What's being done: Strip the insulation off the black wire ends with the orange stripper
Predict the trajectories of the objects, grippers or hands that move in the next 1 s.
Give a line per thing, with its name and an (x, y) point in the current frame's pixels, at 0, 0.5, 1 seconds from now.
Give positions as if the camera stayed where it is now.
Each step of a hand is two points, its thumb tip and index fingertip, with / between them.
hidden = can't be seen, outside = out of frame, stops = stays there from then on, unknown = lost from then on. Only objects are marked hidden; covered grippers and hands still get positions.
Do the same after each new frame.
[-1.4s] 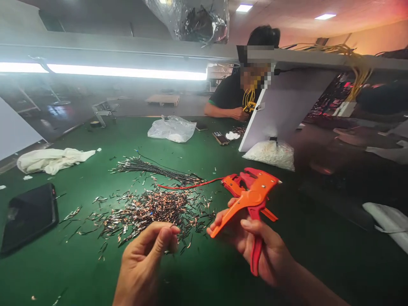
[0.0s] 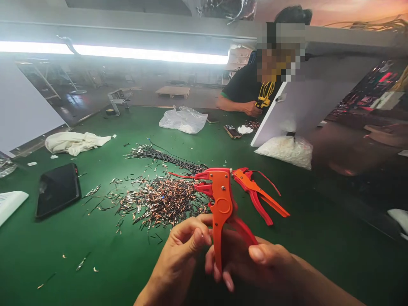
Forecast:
left hand: (211, 234)/(211, 247) (216, 239)/(217, 256) (210, 229)/(208, 243)
right hand: (255, 260)/(208, 244) (242, 232)/(213, 261) (249, 221)/(213, 238)

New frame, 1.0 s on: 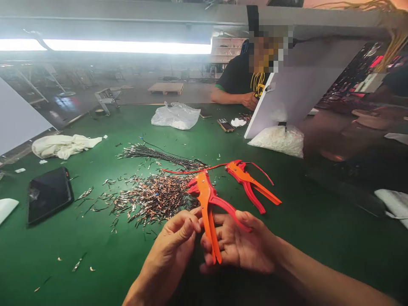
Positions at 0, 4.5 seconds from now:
left hand: (198, 220)/(198, 234) (169, 197)/(178, 206)

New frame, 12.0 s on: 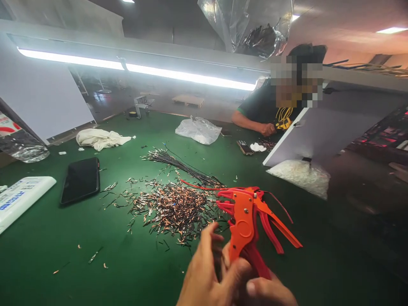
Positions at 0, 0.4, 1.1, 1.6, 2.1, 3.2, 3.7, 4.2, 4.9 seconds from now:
orange and red wire stripper: (244, 229) (253, 237) (270, 210) (253, 213) (222, 236) (224, 234) stops
short black wire piece: hidden hidden hidden (222, 226) (216, 226) (230, 252) (237, 252) (236, 250) (188, 226)
left hand: (234, 247)/(216, 223) (198, 224)/(208, 211) (225, 230)/(222, 233) (217, 225)/(218, 231) (206, 230)/(214, 231) (226, 261)/(227, 278) (232, 259)/(235, 281) (228, 259)/(236, 277) (183, 234)/(188, 234)
right hand: (249, 285)/(235, 284) (266, 294)/(236, 265) (277, 237)/(255, 229) (247, 230)/(246, 220) (222, 255)/(230, 229) (238, 250)/(233, 253) (246, 249)/(241, 256) (244, 249)/(240, 254) (238, 257)/(241, 242)

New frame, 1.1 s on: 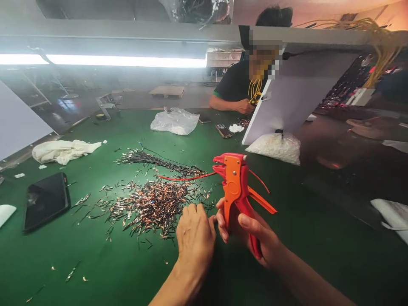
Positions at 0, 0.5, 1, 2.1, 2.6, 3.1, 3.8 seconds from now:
orange and red wire stripper: (235, 189) (229, 194) (205, 221) (199, 221) (199, 221) (199, 221) (203, 218)
short black wire piece: hidden (199, 213) (188, 216) (206, 236) (210, 234) (208, 234) (160, 223)
left hand: (206, 216)/(205, 218) (194, 213)/(196, 218) (180, 222)/(187, 221) (203, 245)/(204, 260) (206, 243)/(207, 262) (201, 244)/(208, 259) (156, 232)/(159, 230)
right hand: (239, 213)/(222, 210) (223, 211)/(223, 202) (206, 239)/(212, 213) (213, 232)/(207, 237) (218, 230)/(214, 238) (216, 230)/(211, 237) (218, 237)/(222, 223)

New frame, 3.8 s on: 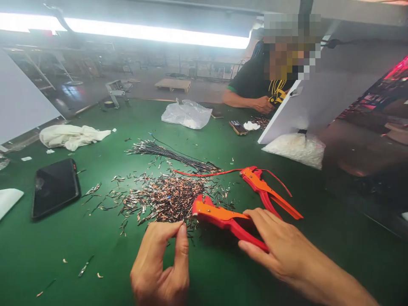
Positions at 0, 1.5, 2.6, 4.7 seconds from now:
orange and red wire stripper: (223, 218) (241, 238) hidden (239, 235)
short black wire piece: (185, 221) (197, 210) (190, 223) (185, 214)
left hand: (180, 231)/(186, 230) (188, 215)/(195, 221) (188, 217)/(185, 241) (185, 212)/(183, 224)
right hand: (243, 240)/(244, 224) outside/(226, 269) unknown

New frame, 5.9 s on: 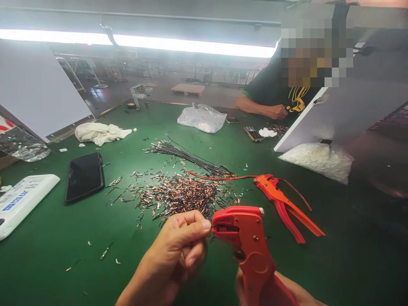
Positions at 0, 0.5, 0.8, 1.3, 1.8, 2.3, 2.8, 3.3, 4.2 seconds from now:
orange and red wire stripper: hidden hidden hidden (271, 226) (265, 236) (259, 213) (237, 229) (237, 241) (237, 241)
short black wire piece: (212, 226) (207, 225) (207, 223) hidden hidden hidden hidden (244, 246) (225, 230)
left hand: (214, 220)/(202, 238) (210, 221)/(200, 238) (209, 216)/(201, 236) (198, 216)/(200, 226) (215, 223)/(217, 254) (216, 222)/(215, 243) (221, 228)/(225, 243) (244, 250)/(248, 262) (222, 233)/(224, 233)

